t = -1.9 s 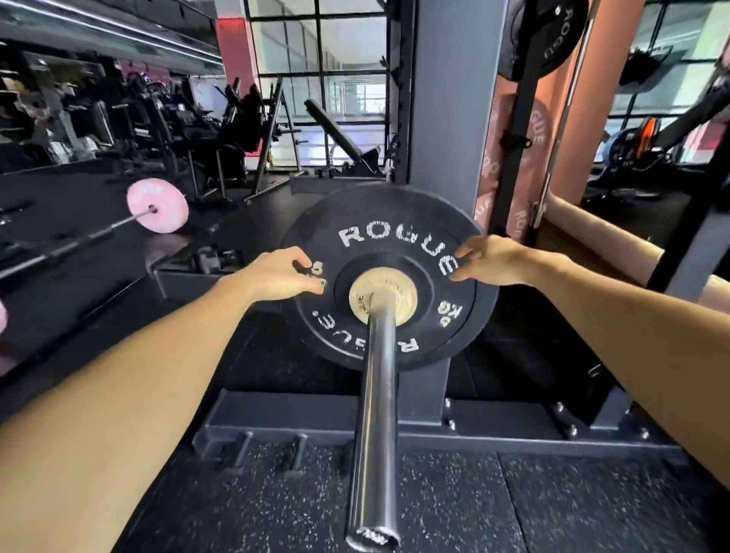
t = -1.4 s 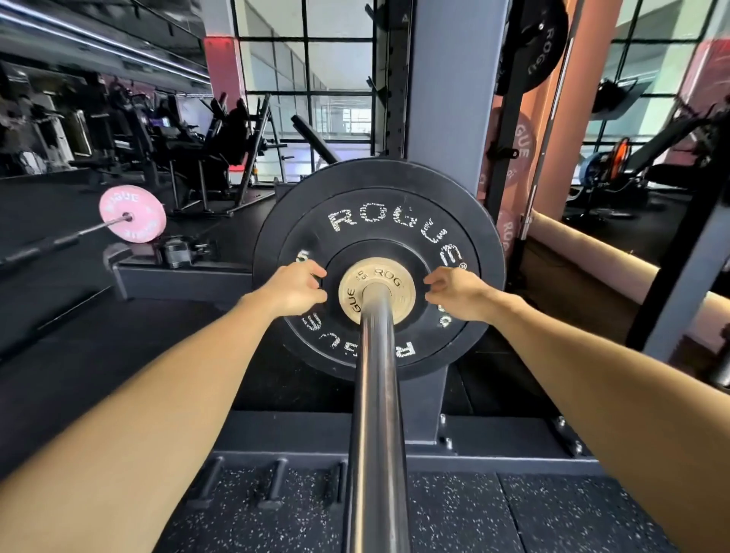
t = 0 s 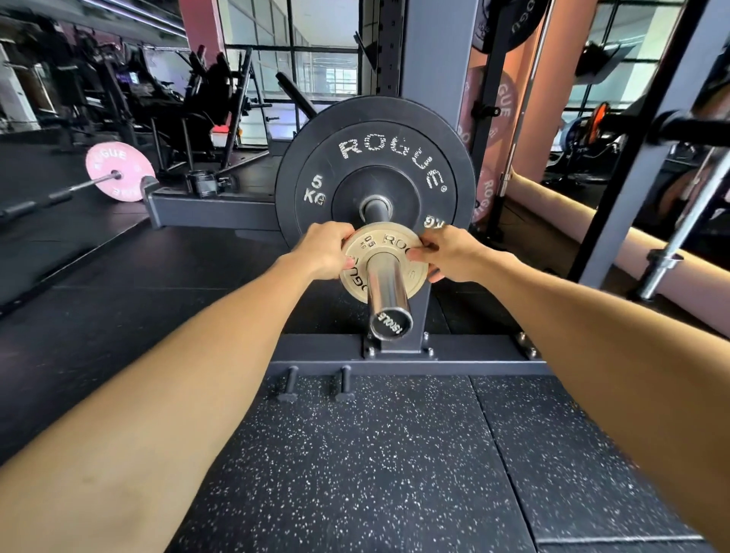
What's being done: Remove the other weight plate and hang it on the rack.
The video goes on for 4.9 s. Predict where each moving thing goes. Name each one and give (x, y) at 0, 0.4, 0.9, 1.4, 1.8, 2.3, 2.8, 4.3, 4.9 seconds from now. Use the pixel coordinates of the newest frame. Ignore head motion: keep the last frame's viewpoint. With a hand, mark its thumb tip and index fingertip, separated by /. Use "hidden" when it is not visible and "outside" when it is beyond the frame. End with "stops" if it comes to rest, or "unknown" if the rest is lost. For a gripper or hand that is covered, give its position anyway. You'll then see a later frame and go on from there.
small cream Rogue weight plate: (383, 263) (388, 296) (395, 325) (381, 200) (383, 67) outside hidden hidden outside
left hand: (352, 264)/(352, 253) (350, 294)/(356, 279) (349, 323)/(357, 306) (333, 187)/(344, 165) (343, 52)/(348, 31) outside unknown
right hand: (406, 254)/(412, 258) (415, 283)/(425, 290) (429, 307)/(436, 310) (422, 180)/(426, 191) (421, 39)/(422, 57) outside unknown

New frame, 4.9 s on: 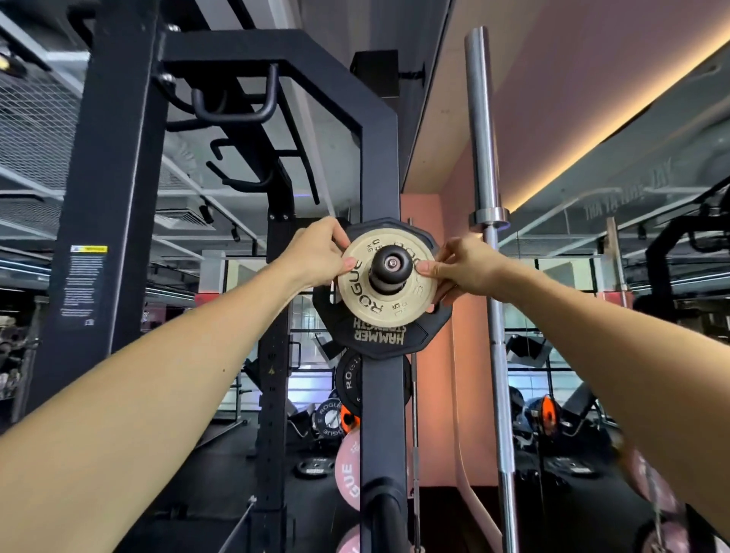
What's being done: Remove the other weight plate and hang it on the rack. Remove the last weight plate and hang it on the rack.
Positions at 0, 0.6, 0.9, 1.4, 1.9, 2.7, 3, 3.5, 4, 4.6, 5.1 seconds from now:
left hand: (354, 264)/(347, 253) (351, 270)/(345, 267) (347, 346)/(339, 324) (180, 495)/(180, 451) outside outside outside outside outside outside outside
right hand: (417, 266)/(432, 273) (409, 278)/(428, 294) (413, 361)/(429, 369) (335, 495)/(364, 458) outside outside outside outside outside outside outside

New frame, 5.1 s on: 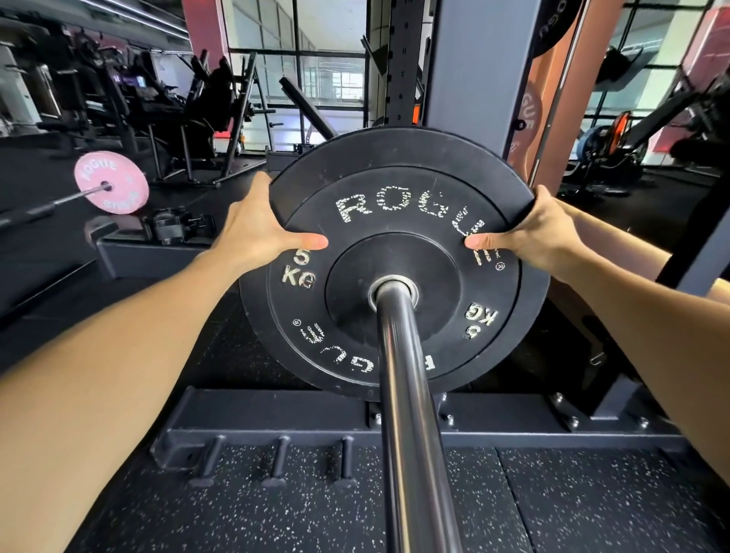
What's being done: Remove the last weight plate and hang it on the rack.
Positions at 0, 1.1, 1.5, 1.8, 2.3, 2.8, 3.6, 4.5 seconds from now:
black Rogue 5 kg bumper plate: (394, 276) outside outside hidden hidden hidden hidden outside
left hand: (329, 240)/(285, 196) outside/(14, 499) unknown
right hand: (467, 242)/(509, 198) outside unknown

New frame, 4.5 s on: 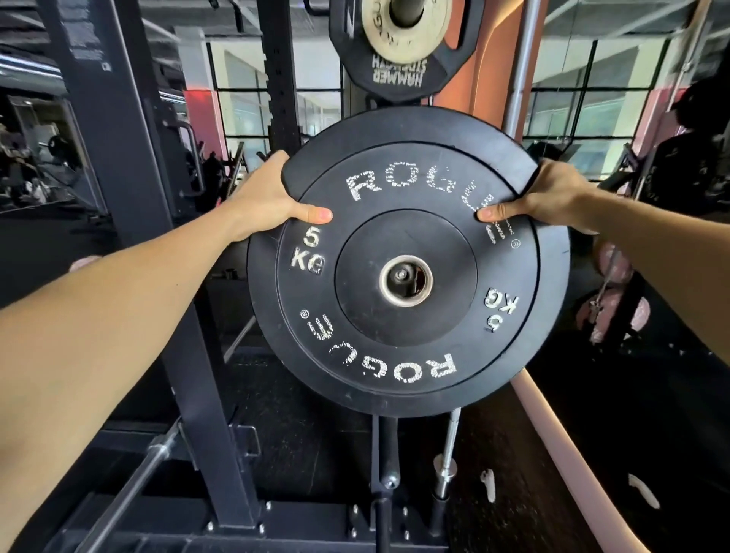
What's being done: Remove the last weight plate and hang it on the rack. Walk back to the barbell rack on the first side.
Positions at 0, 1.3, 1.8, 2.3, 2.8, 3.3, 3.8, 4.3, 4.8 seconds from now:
black Rogue 5 kg bumper plate: (406, 271) (395, 228) (395, 226) (394, 228) (394, 228) hidden hidden hidden hidden
left hand: (332, 213)/(305, 172) (343, 189)/(324, 157) (344, 188)/(318, 157) (341, 226)/(318, 189) outside/(309, 552) outside outside outside outside
right hand: (480, 217)/(491, 189) (445, 195)/(470, 168) (449, 193)/(477, 166) (467, 234)/(491, 208) outside/(471, 527) outside outside outside outside

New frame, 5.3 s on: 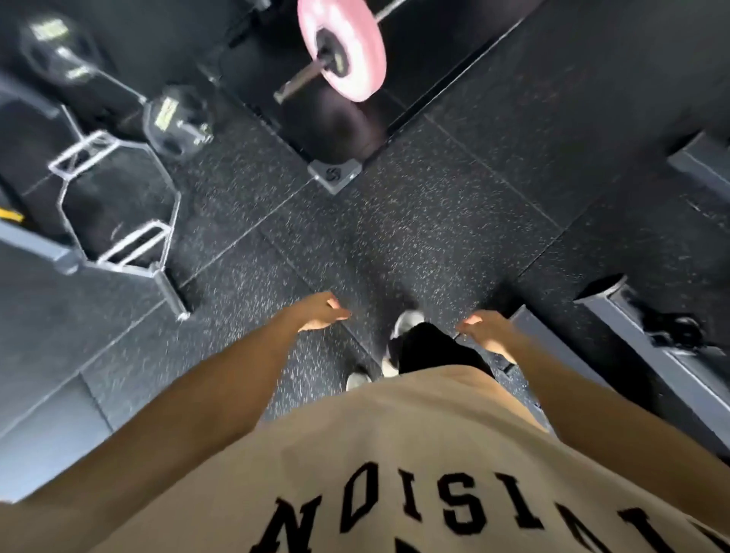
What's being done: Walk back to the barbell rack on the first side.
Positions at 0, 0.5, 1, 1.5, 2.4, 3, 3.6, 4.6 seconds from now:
left hand: (350, 313)/(337, 309) (430, 129)/(416, 136) (514, 7)/(501, 14) outside outside outside outside outside
right hand: (453, 325)/(463, 327) (520, 156)/(524, 164) (587, 48)/(589, 62) outside outside outside outside outside

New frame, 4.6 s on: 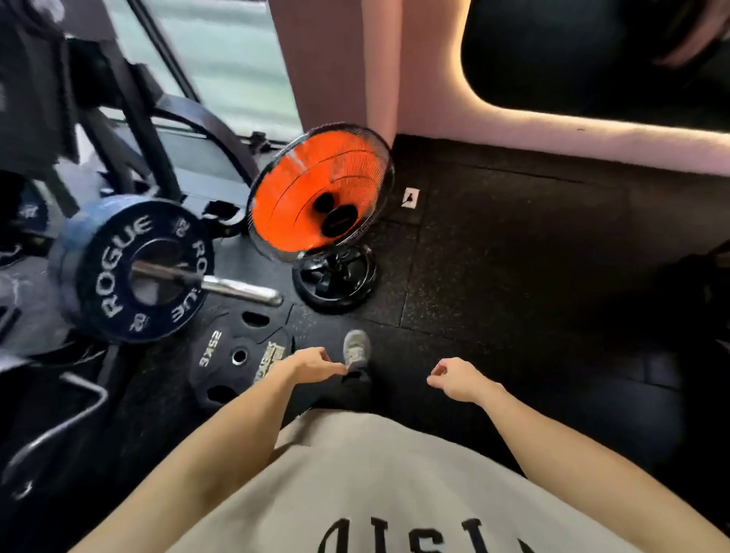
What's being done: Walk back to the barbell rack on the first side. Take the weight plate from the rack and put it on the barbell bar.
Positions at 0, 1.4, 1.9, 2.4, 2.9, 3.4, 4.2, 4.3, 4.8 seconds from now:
left hand: (348, 368)/(328, 368) (580, 113)/(572, 119) (633, 114)/(629, 123) outside outside outside unknown
right hand: (429, 380)/(433, 379) (632, 162)/(629, 173) (639, 174)/(639, 195) outside outside unknown

